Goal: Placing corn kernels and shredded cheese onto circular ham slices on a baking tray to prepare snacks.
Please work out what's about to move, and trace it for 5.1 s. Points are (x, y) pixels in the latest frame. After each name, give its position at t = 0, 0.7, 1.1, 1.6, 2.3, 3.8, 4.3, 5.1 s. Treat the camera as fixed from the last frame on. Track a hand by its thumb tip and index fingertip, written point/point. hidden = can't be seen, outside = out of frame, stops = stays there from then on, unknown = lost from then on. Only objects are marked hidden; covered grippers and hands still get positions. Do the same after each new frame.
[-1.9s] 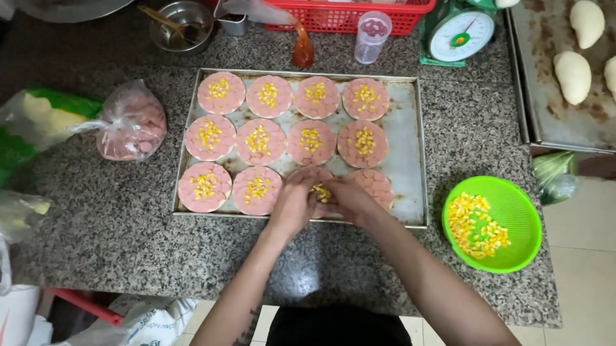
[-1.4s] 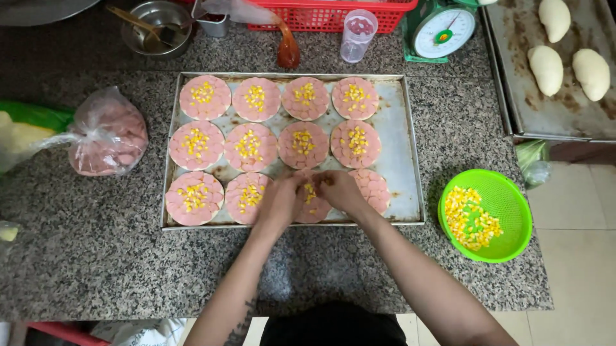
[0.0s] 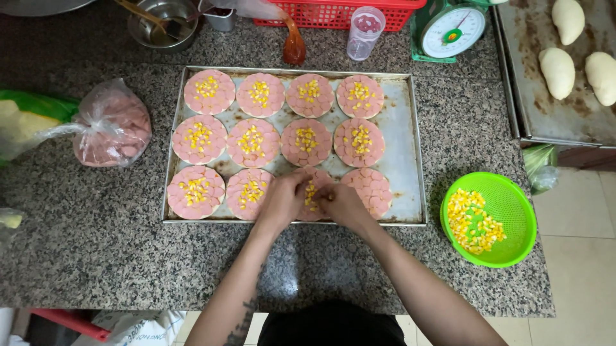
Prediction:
handful of yellow corn kernels: hidden hidden hidden hidden hidden (493, 203) (405, 196) (372, 189)
left hand: (304, 187)/(315, 180) (300, 201)/(311, 190) (296, 199)/(309, 186) (286, 195)/(297, 185) (439, 213)/(423, 197) (443, 207)/(441, 194) (384, 202)/(381, 184) (357, 184)/(364, 182)
right hand: (319, 204)/(314, 199) (322, 184)/(317, 180) (321, 185)/(316, 179) (328, 173)/(325, 174) (450, 208)/(448, 207) (462, 177)/(455, 179) (378, 169)/(371, 180) (363, 187)/(358, 180)

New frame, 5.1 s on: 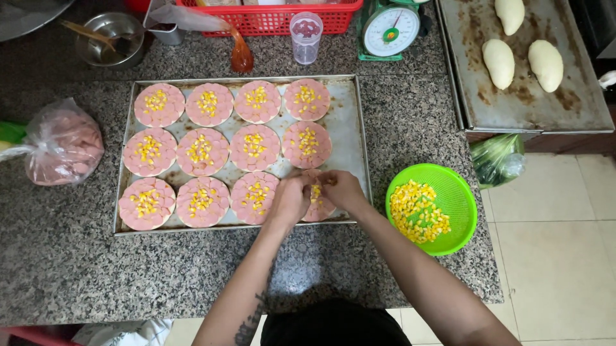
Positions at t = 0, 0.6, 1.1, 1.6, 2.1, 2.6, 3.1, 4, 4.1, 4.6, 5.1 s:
left hand: (311, 188)/(318, 185) (300, 200)/(309, 198) (295, 196)/(306, 193) (293, 194)/(303, 186) (299, 189)/(311, 181) (317, 187)/(317, 184) (317, 180)/(317, 181) (299, 198)/(303, 199) (304, 201)/(307, 203) (306, 192)/(310, 193) (308, 197)/(313, 190)
right hand: (324, 190)/(321, 183) (326, 193)/(321, 185) (323, 184)/(324, 184) (320, 186)/(318, 181) (308, 201)/(311, 195) (319, 179)/(309, 174) (315, 182)/(317, 177) (331, 182)/(332, 182) (333, 183)/(333, 183) (353, 179)/(350, 179) (374, 180)/(368, 181)

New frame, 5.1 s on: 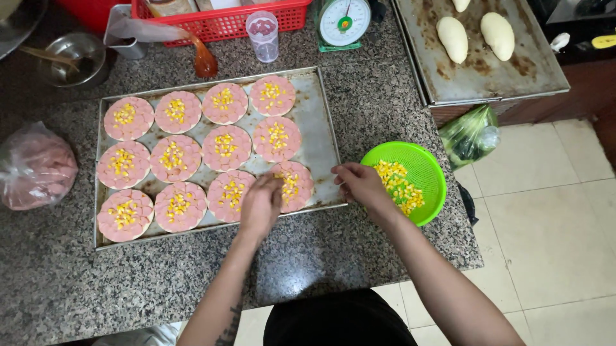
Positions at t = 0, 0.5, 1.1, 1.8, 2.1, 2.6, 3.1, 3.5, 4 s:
green plastic colander of corn: (404, 184) (404, 184) (385, 161) (254, 146) (180, 146) (155, 146) (98, 175) (82, 213) (13, 192)
clear bag of pink ham slices: (37, 169) (37, 169) (37, 169) (37, 169) (37, 169) (57, 163) outside (38, 203) (8, 188)
left hand: (280, 193)/(285, 187) (301, 191)/(304, 187) (308, 195)/(312, 190) (189, 239)/(191, 230) (70, 259)/(65, 248) (81, 170)/(26, 152) outside outside outside
right hand: (340, 169)/(336, 171) (440, 164)/(451, 166) (420, 171)/(422, 156) (295, 147)/(295, 134) (223, 153)/(223, 146) (192, 153)/(201, 144) (122, 176)/(144, 157) (90, 212)/(105, 198) (27, 197)/(62, 184)

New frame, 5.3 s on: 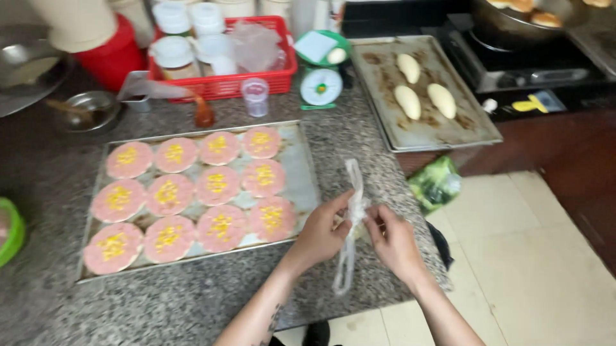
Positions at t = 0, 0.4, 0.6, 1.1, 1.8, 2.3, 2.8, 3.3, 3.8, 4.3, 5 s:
small clear bag of shredded cheese: (354, 217) (410, 229) (406, 235) (407, 237) (399, 230) (398, 251) (392, 249) (399, 254) stops
left hand: (347, 228)/(349, 194) (373, 213)/(380, 208) (359, 213)/(361, 212) (383, 216)/(384, 216) (417, 239)/(416, 232) (398, 274)/(382, 281) (366, 272)/(369, 228) (368, 259)/(368, 256) (373, 254)/(376, 252) (381, 257)/(382, 258) (402, 241)/(405, 230)
right hand: (367, 219)/(367, 218) (448, 230)/(449, 233) (455, 250)/(456, 251) (444, 228)/(442, 228) (423, 221)/(415, 217) (411, 265)/(414, 276) (401, 266)/(409, 254) (397, 270)/(394, 252) (397, 273)/(396, 261) (394, 265)/(394, 258) (420, 225)/(408, 232)

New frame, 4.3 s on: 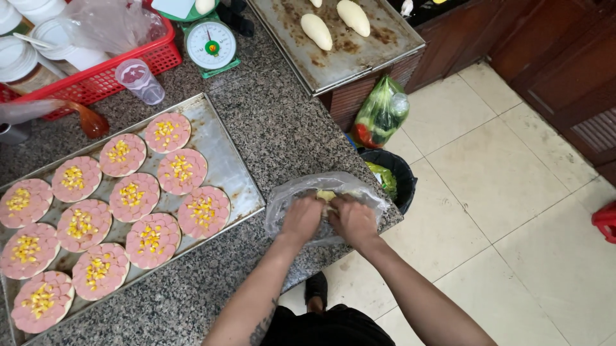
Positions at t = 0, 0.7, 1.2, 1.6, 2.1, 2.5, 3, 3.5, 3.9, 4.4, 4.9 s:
handful of shredded cheese: (326, 199) (323, 194) (258, 192) (116, 222) (54, 211) (61, 208) (69, 211) (70, 209) (68, 205) stops
left hand: (319, 208)/(323, 208) (320, 192)/(323, 179) (250, 201)/(255, 187) (112, 230)/(113, 216) (42, 215)/(43, 204) (33, 204)/(38, 199) (34, 205)/(39, 199) (37, 214)/(43, 203) (29, 202)/(38, 193) (28, 212)/(38, 198) (23, 213)/(29, 199)
right hand: (330, 214)/(332, 206) (338, 169)/(334, 178) (261, 170)/(245, 183) (97, 211)/(107, 219) (44, 210)/(56, 207) (41, 202)/(58, 201) (52, 205)/(66, 200) (65, 207)/(67, 201) (61, 202)/(72, 194) (59, 200)/(72, 194) (60, 205)/(68, 198)

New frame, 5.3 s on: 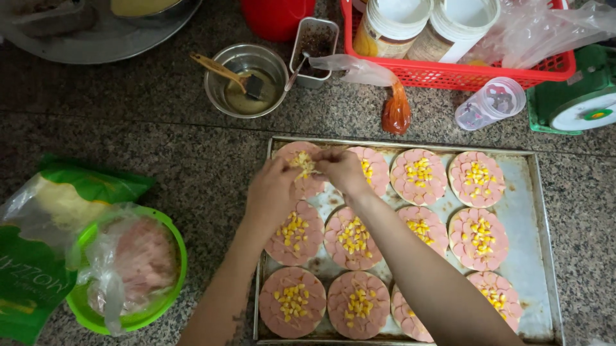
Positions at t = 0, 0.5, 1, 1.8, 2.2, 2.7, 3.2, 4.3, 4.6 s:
handful of shredded cheese: (304, 165) (310, 173) (303, 170) (315, 174) (307, 217) (298, 250) (290, 259) (278, 279) (278, 279)
left hand: (295, 184)/(302, 174) (306, 168)/(311, 159) (291, 160)/(299, 158) (294, 172)/(301, 165) (312, 220)/(309, 193) (294, 227)/(298, 224) (279, 231)/(288, 218) (276, 247)/(292, 225) (289, 250)/(299, 220)
right hand: (317, 164)/(314, 157) (304, 164)/(307, 158) (314, 170)/(312, 163) (320, 158)/(315, 157) (299, 191)/(298, 190) (303, 223)/(303, 215) (302, 220)/(294, 212) (308, 212)/(295, 213) (313, 203)/(292, 211)

